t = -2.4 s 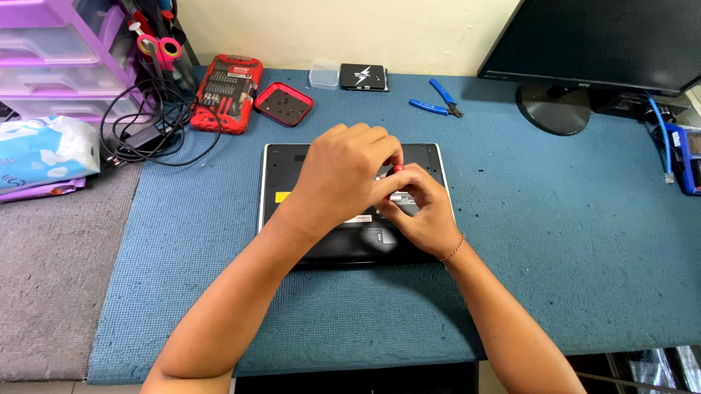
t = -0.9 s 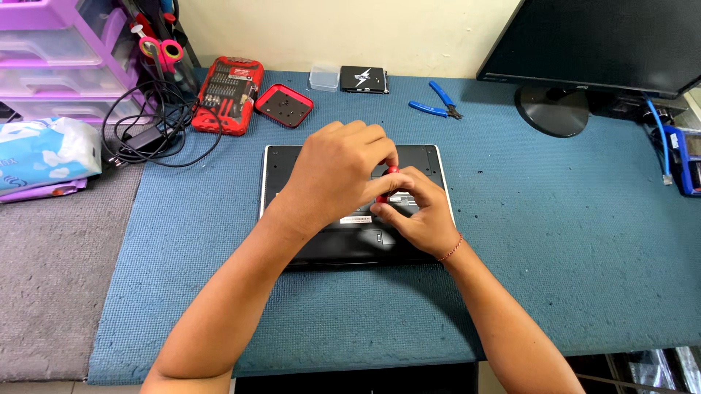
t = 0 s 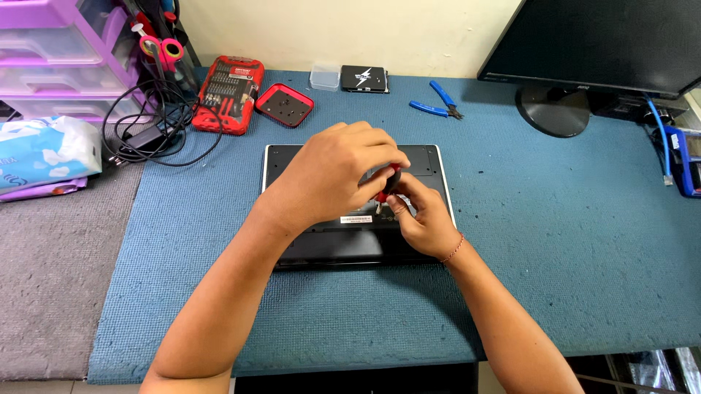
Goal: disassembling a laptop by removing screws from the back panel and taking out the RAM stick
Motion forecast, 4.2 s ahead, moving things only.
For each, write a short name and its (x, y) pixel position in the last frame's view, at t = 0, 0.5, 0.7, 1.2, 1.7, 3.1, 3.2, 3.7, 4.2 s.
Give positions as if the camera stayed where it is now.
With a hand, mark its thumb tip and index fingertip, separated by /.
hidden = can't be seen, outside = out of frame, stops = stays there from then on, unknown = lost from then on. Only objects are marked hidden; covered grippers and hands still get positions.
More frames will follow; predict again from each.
red and black screwdriver: (388, 188) (389, 188) (391, 190) (391, 187) (391, 188) (398, 182) (406, 179) (451, 155) (456, 151)
left hand: (391, 169)/(400, 165) (405, 176)/(392, 168) (411, 174)/(391, 170) (407, 172)/(409, 148) (389, 173)/(403, 167) (415, 175)/(367, 176) (412, 168)/(369, 174) (371, 198)/(373, 184) (372, 188)/(371, 184)
right hand: (389, 195)/(378, 183) (377, 199)/(378, 190) (370, 207)/(380, 197) (381, 196)/(379, 191) (391, 193)/(379, 184) (394, 194)/(395, 174) (400, 190)/(404, 164) (448, 165)/(456, 135) (457, 160)/(465, 133)

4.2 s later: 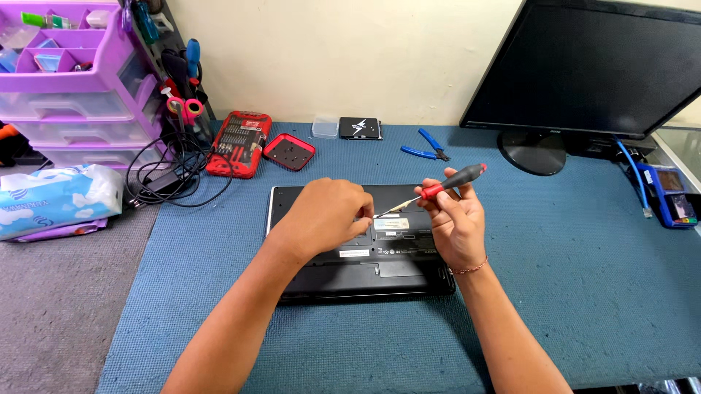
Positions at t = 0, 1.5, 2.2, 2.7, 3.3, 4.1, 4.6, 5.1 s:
red and black screwdriver: (440, 188) (422, 193) (433, 187) (490, 172) (418, 195) (321, 222) (310, 237) (295, 237)
left hand: (366, 221)/(366, 218) (305, 178)/(307, 167) (305, 174)/(303, 172) (311, 171)/(304, 175) (306, 174)/(301, 177) (293, 196)/(294, 190) (298, 185)/(298, 173) (285, 239)/(302, 239)
right hand: (442, 196)/(447, 172) (425, 194)/(428, 181) (433, 188)/(439, 177) (496, 169)/(494, 157) (416, 193)/(421, 178) (310, 235)/(316, 210) (300, 249)/(312, 233) (299, 255)/(303, 245)

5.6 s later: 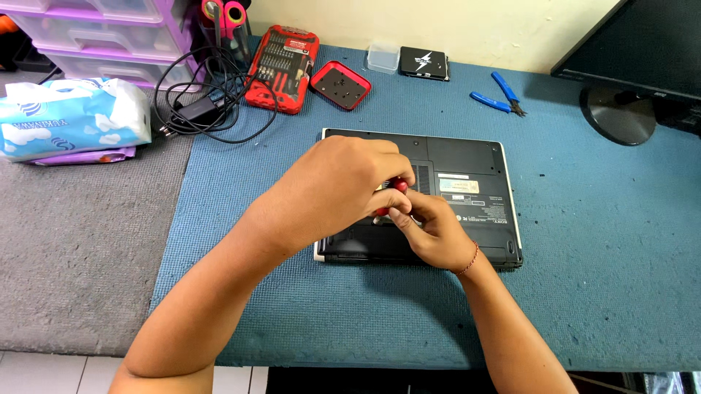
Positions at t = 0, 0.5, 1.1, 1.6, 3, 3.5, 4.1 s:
red and black screwdriver: (389, 200) (393, 199) (390, 202) (400, 194) (396, 193) (397, 191) (403, 188)
left hand: (406, 200)/(398, 191) (426, 192)/(391, 187) (390, 190)/(417, 195) (424, 188)/(396, 181) (422, 185)/(393, 178) (435, 192)/(386, 178) (438, 197)/(383, 175)
right hand: (390, 205)/(381, 215) (370, 221)/(383, 207) (390, 211)/(385, 212) (375, 227)/(380, 217) (374, 230)/(387, 209) (383, 213)/(386, 207) (389, 208)/(390, 203)

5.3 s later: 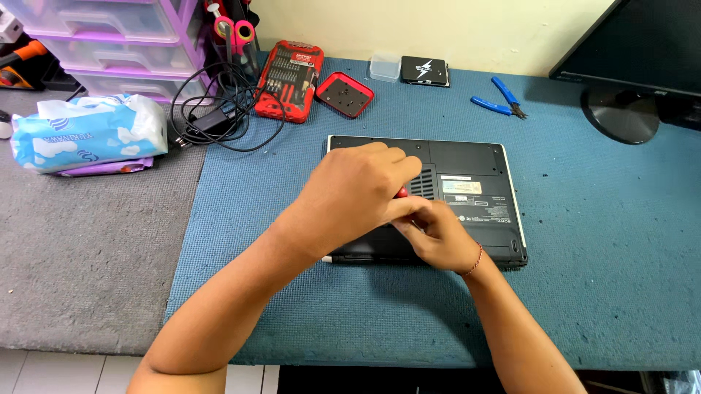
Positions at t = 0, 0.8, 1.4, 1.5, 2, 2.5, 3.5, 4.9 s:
red and black screwdriver: (399, 197) (397, 199) (397, 191) (397, 189) (415, 185) (464, 162) (479, 154) (389, 198)
tiny black screw: hidden hidden hidden hidden (380, 219) (389, 184) hidden hidden
left hand: (420, 199)/(393, 189) (403, 189)/(420, 180) (424, 190)/(392, 176) (430, 188)/(385, 176) (364, 110)/(342, 135) (384, 190)/(390, 185) (365, 118)/(368, 118) (337, 183)/(345, 170)
right hand: (396, 217)/(396, 227) (392, 208)/(387, 191) (390, 213)/(393, 204) (393, 208)/(392, 205) (406, 197)/(408, 172) (461, 170)/(468, 150) (474, 162)/(481, 143) (377, 212)/(391, 188)

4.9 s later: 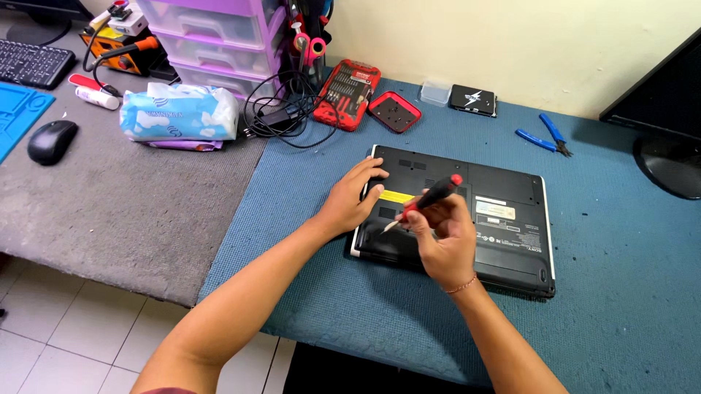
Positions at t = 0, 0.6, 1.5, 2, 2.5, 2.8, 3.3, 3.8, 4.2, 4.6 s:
red and black screwdriver: (424, 201) (377, 216) (366, 216) (366, 219) (368, 217) (369, 212) (367, 214) (366, 216) (357, 213) (360, 216)
left hand: (378, 186)/(387, 175) (375, 175)/(382, 166) (359, 207)/(382, 196) (361, 217)/(386, 206) (380, 232)/(378, 202) (380, 233)/(366, 199) (355, 199)/(387, 179) (377, 225)/(381, 205) (385, 235)/(360, 203) (344, 200)/(386, 167)
right hand: (412, 212)/(427, 193) (366, 229)/(378, 209) (359, 229)/(364, 221) (364, 229)/(356, 228) (354, 238)/(362, 215) (357, 234)/(367, 221) (360, 228)/(356, 203) (371, 228)/(372, 217) (348, 241)/(361, 219) (362, 231)/(361, 216)

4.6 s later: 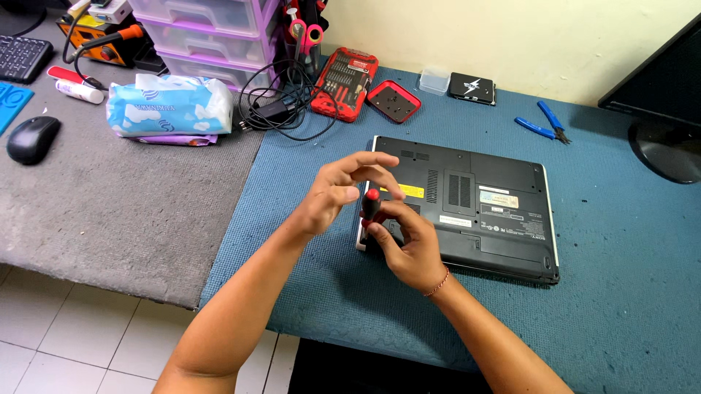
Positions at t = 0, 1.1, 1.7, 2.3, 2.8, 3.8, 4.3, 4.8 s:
red and black screwdriver: (369, 209) (376, 208) (381, 209) (374, 210) (380, 210) (453, 182) (518, 175) (608, 162)
tiny black screw: hidden hidden hidden hidden hidden (383, 215) (391, 185) hidden
left hand: (358, 194)/(398, 158) (369, 200)/(385, 180) (392, 221)/(386, 192) (362, 198)/(398, 164) (390, 223)/(392, 179) (372, 183)/(391, 168) (392, 187)/(394, 189) (428, 120)/(422, 122)
right hand: (371, 224)/(370, 209) (366, 224)/(369, 212) (366, 229)/(367, 210) (365, 229)/(364, 213) (358, 236)/(363, 216) (434, 199)/(453, 165) (502, 183)/(529, 159) (590, 172)/(624, 150)

